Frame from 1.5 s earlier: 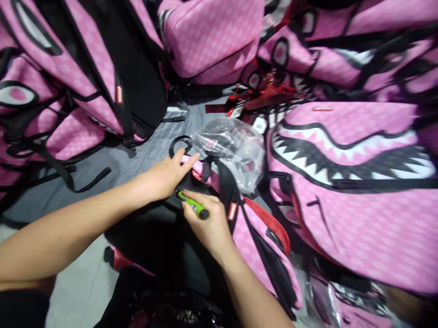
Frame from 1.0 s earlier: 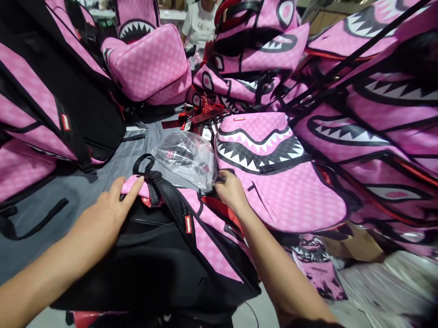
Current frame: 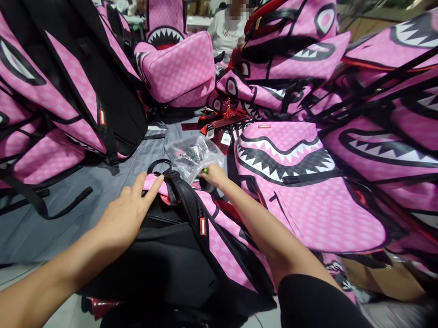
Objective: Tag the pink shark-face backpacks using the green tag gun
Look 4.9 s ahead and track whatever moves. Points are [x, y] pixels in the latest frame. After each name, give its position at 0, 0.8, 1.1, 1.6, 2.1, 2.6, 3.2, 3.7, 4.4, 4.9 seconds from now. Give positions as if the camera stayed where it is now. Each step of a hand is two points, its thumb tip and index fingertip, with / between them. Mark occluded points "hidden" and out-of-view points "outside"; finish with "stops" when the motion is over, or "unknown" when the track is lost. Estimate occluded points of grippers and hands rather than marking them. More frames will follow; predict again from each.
green pen-shaped tag tool: [205, 170] [211, 175] [216, 172] [209, 209] [170, 227] [160, 227] [180, 262] [269, 200] [237, 207] [182, 230]
pink shark-face backpack: [181, 251] [183, 252] [183, 254] [184, 259] [174, 260] [174, 261] [160, 265] [177, 260] [180, 266] [177, 263]
black printed tag card: hidden hidden hidden [181, 199] [153, 223] [154, 230] [156, 243] [152, 232] [162, 242] [162, 217]
left hand: [132, 207]/[161, 179] [132, 207]/[160, 178] [131, 205]/[161, 177] [141, 209]/[163, 174] [131, 237]/[117, 203] [133, 232]/[119, 203] [138, 242]/[124, 215] [146, 238]/[146, 238] [154, 244]/[159, 243] [132, 232]/[110, 204]
right hand: [199, 176]/[202, 171] [206, 182]/[207, 182] [210, 178]/[212, 180] [191, 202]/[187, 203] [179, 227]/[167, 229] [167, 221]/[162, 226] [178, 236]/[163, 238] [230, 196]/[232, 197] [205, 200]/[203, 195] [192, 223]/[178, 227]

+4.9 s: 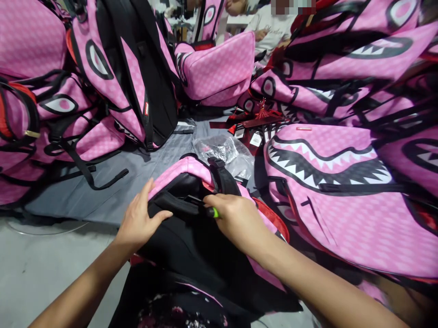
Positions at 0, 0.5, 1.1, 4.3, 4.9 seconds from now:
green pen-shaped tag tool: [213, 212] [194, 204] [216, 217] [187, 202] [198, 239]
pink shark-face backpack: [207, 239] [208, 237] [200, 235] [363, 158] [363, 158]
pink shark-face backpack: [127, 73] [127, 73] [127, 73] [171, 218] [172, 214]
left hand: [167, 207]/[151, 180] [170, 205]/[159, 186] [163, 203]/[153, 190] unknown
right hand: [223, 208]/[209, 210] [197, 197]/[188, 197] [225, 217]/[217, 217] [187, 205]/[189, 201] [199, 231]/[202, 216]

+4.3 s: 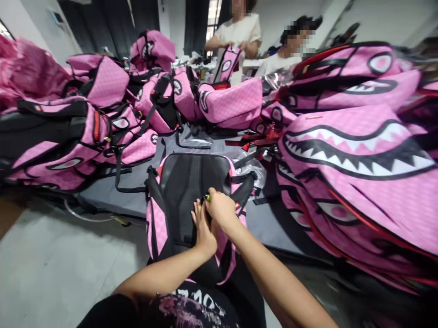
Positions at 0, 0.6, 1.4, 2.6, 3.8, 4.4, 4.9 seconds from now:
green pen-shaped tag tool: [208, 198] [216, 232] [256, 200] [238, 205] hidden [297, 203] [273, 235]
pink shark-face backpack: [192, 214] [193, 210] [188, 200] [192, 203] hidden [212, 227] [228, 235]
right hand: [208, 200]/[209, 197] [217, 225]/[220, 213] [251, 194]/[242, 193] [226, 201]/[227, 204] unknown

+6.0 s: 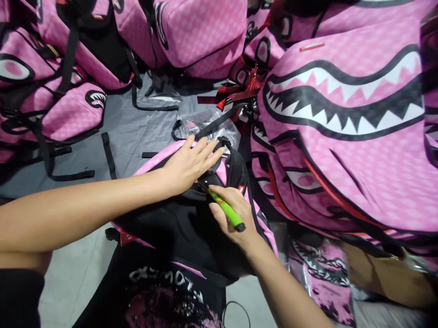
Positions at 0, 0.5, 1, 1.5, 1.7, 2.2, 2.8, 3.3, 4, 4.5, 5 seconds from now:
green pen-shaped tag tool: [225, 209] [221, 201] [223, 197] [222, 191] [223, 191] [223, 192] [218, 191] [218, 192] [220, 189] stops
pink shark-face backpack: [192, 217] [193, 212] [191, 209] [192, 205] [192, 204] [190, 200] [188, 200] [187, 200] [185, 197] [183, 196] [187, 197]
left hand: [200, 173]/[222, 150] [199, 167]/[215, 146] [210, 164]/[239, 154] [212, 164]/[234, 149] [211, 161]/[231, 149] [205, 162]/[226, 148] [206, 160]/[225, 147] stops
right hand: [211, 204]/[208, 190] [208, 194]/[202, 188] [211, 194]/[209, 191] [211, 191]/[204, 185] [211, 191]/[204, 185] [211, 191]/[204, 185] [208, 191]/[203, 185] [209, 184]/[207, 185] [211, 180]/[207, 186] stops

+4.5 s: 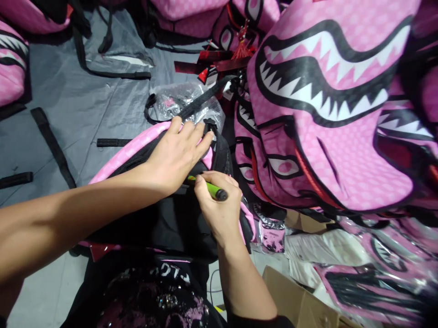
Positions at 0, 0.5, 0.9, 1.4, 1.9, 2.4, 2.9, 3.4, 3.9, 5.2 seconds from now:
green pen-shaped tag tool: [209, 188] [211, 188] [208, 186] [211, 188] [204, 194] [183, 214] [185, 200] [178, 192] [179, 191] [178, 187]
pink shark-face backpack: [166, 199] [171, 200] [179, 203] [178, 204] [187, 213] [187, 229] [191, 225] [183, 221] [177, 218] [167, 210]
left hand: [191, 153]/[212, 135] [191, 150]/[211, 137] [187, 153]/[208, 130] [183, 153]/[209, 131] [168, 167]/[199, 123] [140, 171]/[180, 123] [135, 166]/[172, 111] [143, 160]/[159, 109] [144, 158]/[159, 111] [147, 158]/[161, 110]
right hand: [199, 177]/[194, 184] [201, 178]/[195, 182] [198, 177]/[194, 180] [200, 178]/[195, 183] [193, 183]/[186, 185] [172, 207]/[164, 206] [173, 197]/[169, 186] [166, 189]/[163, 179] [166, 187]/[160, 176] [165, 186]/[158, 176]

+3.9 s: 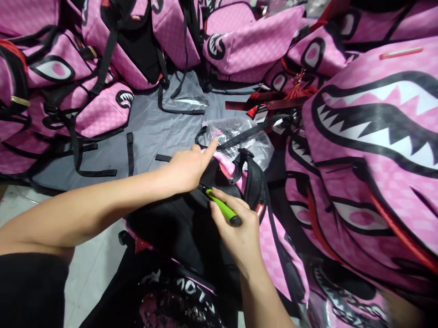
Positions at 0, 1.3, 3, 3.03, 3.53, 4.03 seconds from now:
green pen-shaped tag tool: [222, 207] [222, 203] hidden hidden hidden [265, 210]
pink shark-face backpack: [216, 232] [207, 222] [217, 223] [216, 220] [196, 213] [203, 244]
left hand: [195, 173]/[214, 140] [197, 174]/[216, 140] [179, 190]/[199, 154] [180, 189]/[200, 152] [187, 178]/[208, 141] [180, 179]/[208, 144]

